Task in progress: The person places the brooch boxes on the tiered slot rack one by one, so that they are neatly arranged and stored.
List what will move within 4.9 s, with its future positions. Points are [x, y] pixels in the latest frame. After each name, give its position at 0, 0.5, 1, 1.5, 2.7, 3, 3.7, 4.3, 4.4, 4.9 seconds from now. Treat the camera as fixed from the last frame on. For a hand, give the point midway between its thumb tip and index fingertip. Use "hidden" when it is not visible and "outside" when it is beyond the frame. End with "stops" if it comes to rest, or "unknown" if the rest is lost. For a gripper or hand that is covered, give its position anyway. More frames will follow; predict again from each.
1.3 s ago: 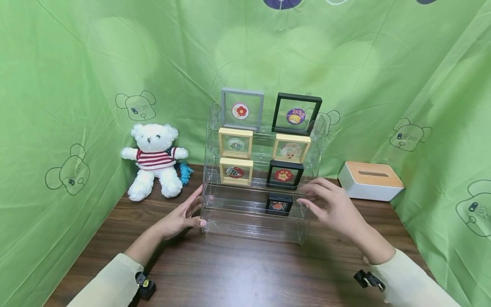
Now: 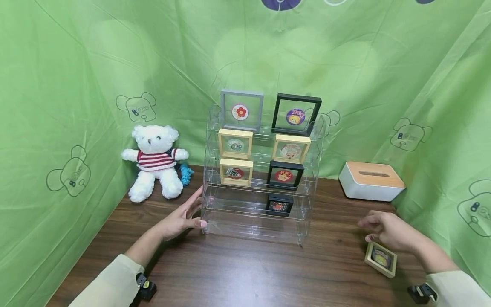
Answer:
cream brooch box with purple and yellow badge: [381, 259] [381, 260] [380, 258] [368, 253] [359, 238] [353, 231] [330, 215] [300, 205] [296, 204] [259, 195]
right hand: [362, 236] [370, 250] [370, 253] [370, 246] [365, 233] [359, 226] [338, 210] [307, 201] [302, 199] [265, 191]

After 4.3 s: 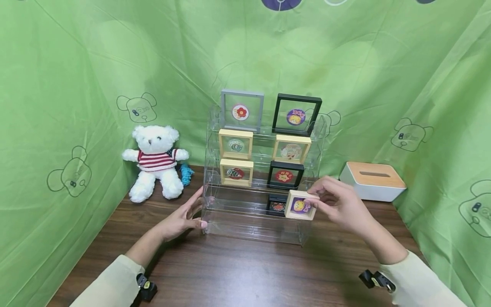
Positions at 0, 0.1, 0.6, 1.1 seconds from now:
cream brooch box with purple and yellow badge: [301, 206] [296, 204] [259, 195] hidden
right hand: [308, 201] [303, 200] [266, 191] unknown

